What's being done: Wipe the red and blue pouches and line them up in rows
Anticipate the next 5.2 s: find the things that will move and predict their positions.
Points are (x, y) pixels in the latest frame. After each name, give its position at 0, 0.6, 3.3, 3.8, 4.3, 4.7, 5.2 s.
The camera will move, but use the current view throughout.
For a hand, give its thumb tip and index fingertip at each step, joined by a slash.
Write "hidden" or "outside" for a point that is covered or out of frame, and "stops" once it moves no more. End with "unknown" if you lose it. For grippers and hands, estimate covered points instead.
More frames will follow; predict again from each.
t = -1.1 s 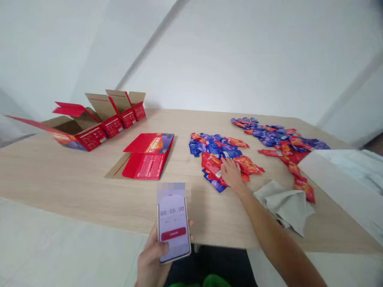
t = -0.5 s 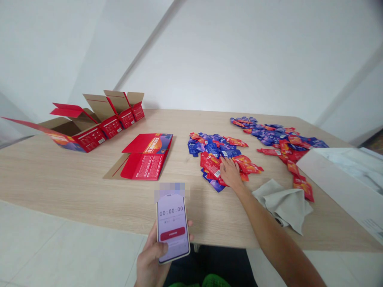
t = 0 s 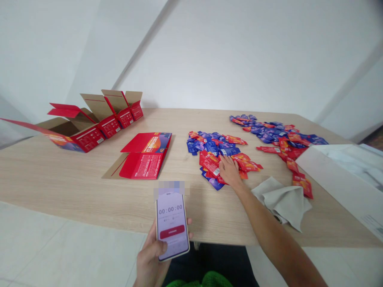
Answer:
red cardboard box: (142, 155) (142, 155) (142, 155) (142, 155) (141, 154) (150, 151) (189, 143)
right hand: (221, 162)/(221, 156) (222, 162)/(221, 155) (222, 164)/(219, 158) (240, 167)/(238, 165) (221, 163)/(219, 160) (201, 158)/(196, 155) (209, 150)/(216, 141)

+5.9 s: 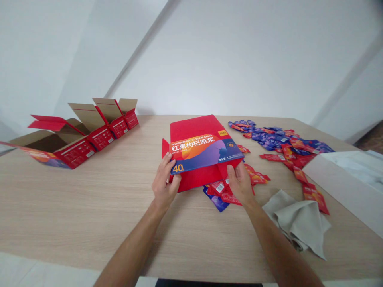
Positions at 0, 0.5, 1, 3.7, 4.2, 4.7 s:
red cardboard box: (200, 153) (208, 156) (203, 159) (194, 179) (199, 181) (203, 180)
left hand: (176, 173)/(175, 161) (186, 169)/(180, 155) (181, 171)/(178, 157) unknown
right hand: (229, 166)/(229, 154) (230, 169)/(240, 153) (225, 171)/(231, 154) (229, 171)/(223, 166) unknown

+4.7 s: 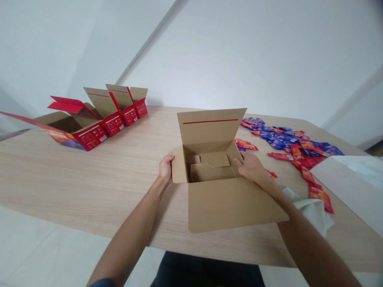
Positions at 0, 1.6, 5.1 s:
red cardboard box: (215, 169) (223, 169) (159, 134)
left hand: (175, 157)/(180, 151) (220, 175)/(212, 157) (175, 160)/(165, 150)
right hand: (235, 159)/(234, 159) (223, 177)/(220, 163) (168, 143)/(168, 138)

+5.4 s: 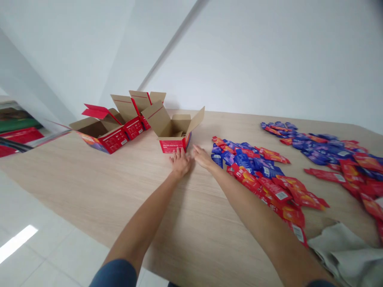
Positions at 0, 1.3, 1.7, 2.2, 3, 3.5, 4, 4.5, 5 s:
light grey cloth: (348, 257) outside (372, 280) (263, 200) (237, 205) (246, 215) (250, 193) (243, 192) (251, 200)
left hand: (189, 158)/(183, 149) (252, 202)/(252, 189) (252, 201)/(253, 191) (241, 186)/(241, 188) (231, 180)/(232, 180) (239, 194)/(239, 188) (235, 192)/(232, 169) (227, 185)/(228, 180) (237, 182)/(231, 181)

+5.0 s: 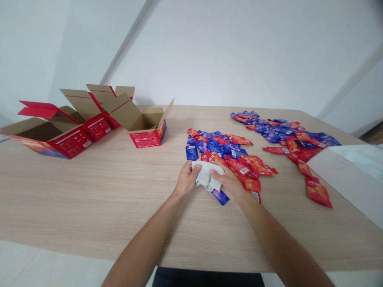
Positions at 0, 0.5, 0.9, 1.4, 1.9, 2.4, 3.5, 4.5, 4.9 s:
light grey cloth: (206, 175) (218, 166) (214, 165) (221, 167) (232, 166) (213, 166) (199, 179) (201, 180) (209, 185)
blue pouch: (191, 152) (191, 152) (191, 152) (191, 152) (191, 152) (190, 162) (197, 162) (194, 163) (191, 170)
left hand: (203, 166)/(200, 166) (199, 152)/(197, 144) (203, 139)/(198, 133) (209, 142)/(205, 138) unknown
right hand: (210, 172)/(209, 165) (218, 159)/(219, 158) (217, 163)/(216, 159) (223, 164)/(222, 158) (235, 162)/(234, 156) (217, 165)/(217, 161) (207, 185)/(199, 166) (207, 189)/(196, 171) (210, 190)/(201, 180)

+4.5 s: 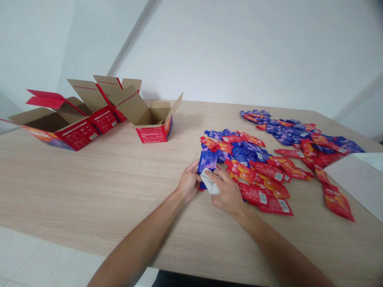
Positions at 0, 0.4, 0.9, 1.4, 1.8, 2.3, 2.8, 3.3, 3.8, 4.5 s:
light grey cloth: (210, 182) (219, 187) (223, 185) (228, 173) (210, 181) (213, 180) (212, 183) (221, 175) (224, 174) (223, 172)
blue pouch: (207, 164) (203, 172) (205, 173) (213, 174) (209, 168) (210, 172) (207, 169) (181, 154) (170, 165) (172, 163)
red pouch: (213, 163) (213, 163) (213, 163) (213, 163) (213, 163) (213, 163) (213, 163) (213, 163) (213, 163) (206, 168)
left hand: (205, 179)/(206, 158) (205, 168)/(197, 155) (197, 169)/(204, 163) (213, 173)/(209, 178) (209, 169)/(211, 165) (213, 176)/(215, 165) (210, 180)/(210, 162) (175, 165)/(180, 154) (191, 163)/(187, 160) (209, 176)/(208, 169)
right hand: (216, 191)/(206, 172) (220, 193)/(211, 182) (221, 191)/(215, 178) (225, 174)/(226, 161) (215, 191)/(206, 174) (219, 189)/(208, 172) (218, 194)/(207, 175) (223, 182)/(218, 168) (225, 179)/(220, 167) (223, 178)/(220, 164)

